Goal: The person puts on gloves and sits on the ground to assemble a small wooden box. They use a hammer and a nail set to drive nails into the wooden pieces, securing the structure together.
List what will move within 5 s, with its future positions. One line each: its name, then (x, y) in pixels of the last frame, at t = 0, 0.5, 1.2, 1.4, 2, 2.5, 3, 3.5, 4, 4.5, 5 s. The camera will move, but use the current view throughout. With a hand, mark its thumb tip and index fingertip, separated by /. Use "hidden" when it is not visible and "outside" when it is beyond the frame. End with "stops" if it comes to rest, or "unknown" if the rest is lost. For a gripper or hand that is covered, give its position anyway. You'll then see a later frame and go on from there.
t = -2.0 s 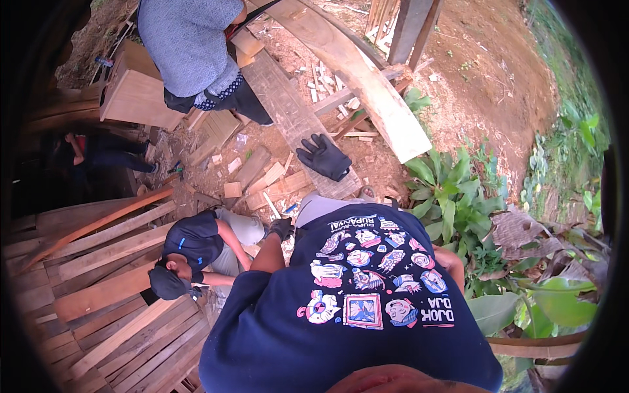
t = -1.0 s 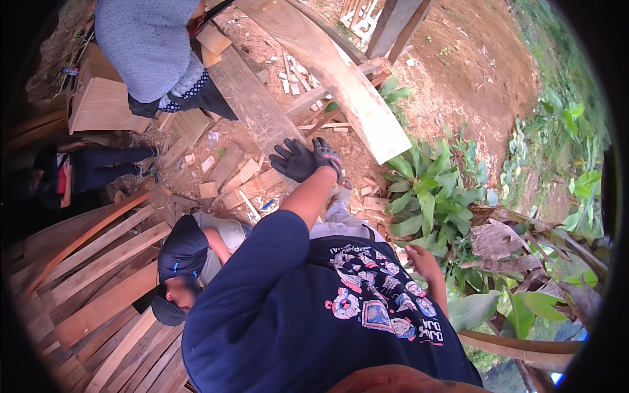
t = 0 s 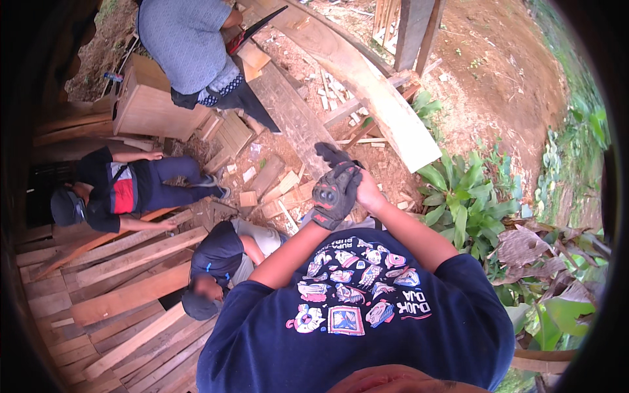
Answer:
left hand: (355, 178)/(355, 169) (347, 203)/(358, 191) (334, 286)/(364, 273) (340, 282)/(370, 272) (368, 327)/(381, 331) (355, 385)/(357, 384) outside (350, 376)/(354, 373) (341, 377)/(331, 374) (311, 365)/(315, 365) (304, 374)/(311, 368)
right hand: (343, 173)/(335, 167) (359, 182)/(357, 168) (348, 260)/(357, 265) (349, 258)/(358, 260) (376, 375)/(391, 374) (381, 386)/(390, 385) (364, 387)/(372, 390) (373, 360)/(371, 358) (354, 365)/(356, 364) (323, 359)/(320, 353) (301, 369)/(290, 366)

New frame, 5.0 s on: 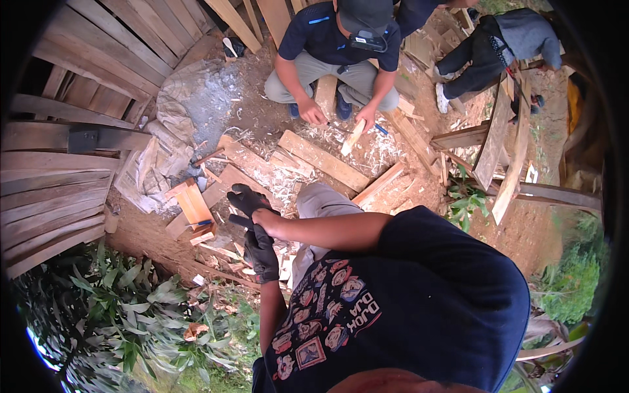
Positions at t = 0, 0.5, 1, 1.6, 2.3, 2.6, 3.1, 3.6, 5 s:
left hand: (254, 226)/(258, 228) (255, 247)/(252, 248) (261, 273)/(254, 272) (214, 299)/(208, 288) (236, 311)/(228, 308) (257, 305)/(226, 314) (239, 308)/(233, 311) (250, 298)/(246, 301) (274, 294)/(264, 286)
right hand: (239, 214)/(231, 194) (218, 245)/(199, 229) (207, 261)/(187, 263) (210, 297)/(200, 312) (202, 278)/(179, 294) (178, 292)/(147, 286) (177, 301)/(150, 276) (161, 291)/(150, 291) (279, 285)/(269, 282)

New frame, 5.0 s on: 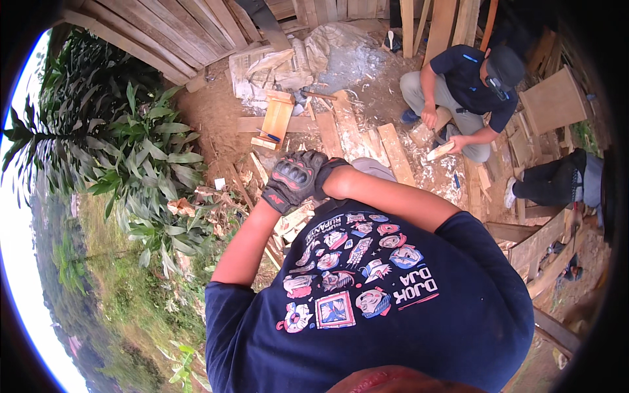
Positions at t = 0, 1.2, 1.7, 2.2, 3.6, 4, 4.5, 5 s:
left hand: (325, 176)/(322, 164) (352, 138)/(331, 124) (357, 129)/(342, 132) (353, 126)/(343, 125) (340, 152)/(331, 157) (340, 170)/(333, 168) (305, 200)/(289, 180) (313, 195)/(302, 188)
right hand: (321, 191)/(313, 184) (330, 89)/(330, 48) (310, 70)/(306, 55) (299, 53)/(291, 42) (337, 44)/(293, 47) (280, 97)/(270, 91) (284, 169)/(265, 153) (277, 210)/(263, 198)

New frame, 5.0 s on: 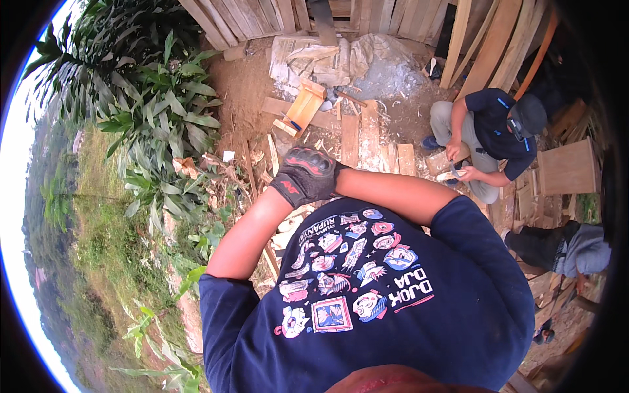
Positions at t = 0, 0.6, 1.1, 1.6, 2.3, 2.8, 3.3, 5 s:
left hand: (335, 180)/(324, 171) (317, 184)/(313, 170) (344, 186)/(353, 169) (346, 189)/(355, 168) (359, 188)/(363, 175) (356, 185)/(357, 171) (354, 198)/(364, 184) (266, 242)/(264, 249)
right hand: (291, 187)/(280, 172) (302, 183)/(300, 177) (316, 168)/(313, 166) (321, 177)/(311, 173) (332, 184)/(333, 170) (332, 171)/(327, 161) (331, 189)/(324, 173) (422, 177)/(424, 171)

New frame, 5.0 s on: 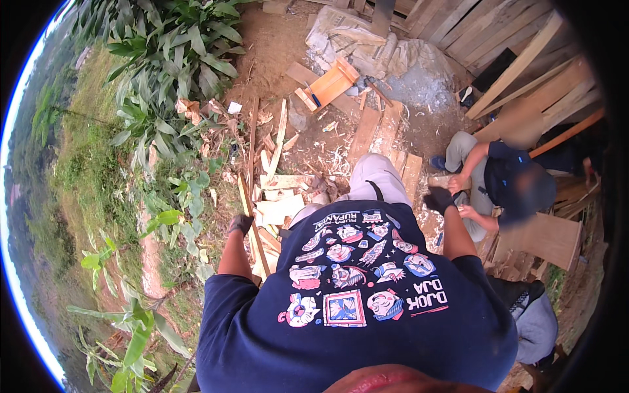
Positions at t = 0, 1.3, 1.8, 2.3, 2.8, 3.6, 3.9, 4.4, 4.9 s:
blue-handled nail set: (313, 97) (313, 97) (313, 97) (313, 97) (313, 97) (303, 89) (299, 85) stops
left hand: (254, 213)/(249, 220) (275, 159)/(273, 168) (294, 125)/(289, 126) (296, 102)/(290, 98) (319, 99)/(314, 99) (311, 85)/(306, 84) (296, 82)/(291, 80) (303, 78)/(298, 76) (299, 76)/(292, 78)
right hand: (425, 198)/(428, 193) (380, 124)/(384, 125) (364, 116)/(364, 108) (365, 120)/(362, 109) (365, 118)/(363, 107) (372, 114)/(370, 105) (375, 94)/(377, 87) (376, 92)/(379, 90) (376, 88)/(378, 89)

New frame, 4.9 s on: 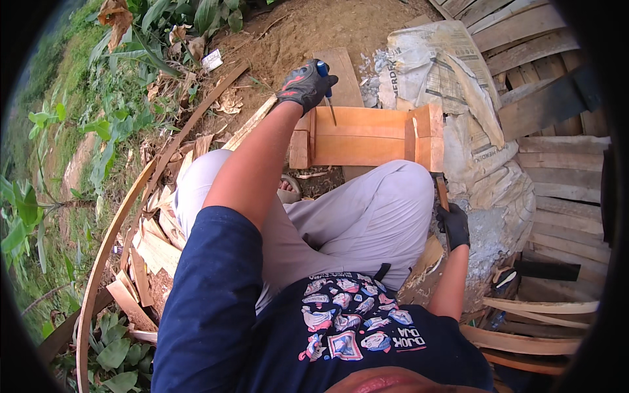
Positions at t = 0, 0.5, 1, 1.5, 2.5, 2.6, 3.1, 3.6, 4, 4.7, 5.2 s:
claw hammer with wooden handle: (444, 201) (463, 203) (454, 192) (446, 192) (365, 44) (354, 44) (350, 36) (358, 38) (427, 81) (353, 30) (339, 34)
left hand: (337, 79)/(323, 72) (337, 70)/(324, 62) (327, 67)/(314, 61) (329, 67)/(315, 61) (341, 67)/(324, 65) (340, 67)/(324, 63) (341, 68)/(326, 65) (337, 65)/(321, 64) (337, 65)/(320, 61) (341, 69)/(325, 65) (341, 68)/(325, 64)
right hand: (439, 207)/(439, 209) (458, 210)/(456, 212) (450, 203)/(447, 201) (442, 203)/(440, 201) (378, 64)/(383, 49) (369, 63)/(370, 46) (362, 53)/(364, 43) (374, 55)/(377, 45) (434, 99)/(437, 88) (369, 48)/(369, 38) (360, 46)/(361, 35)

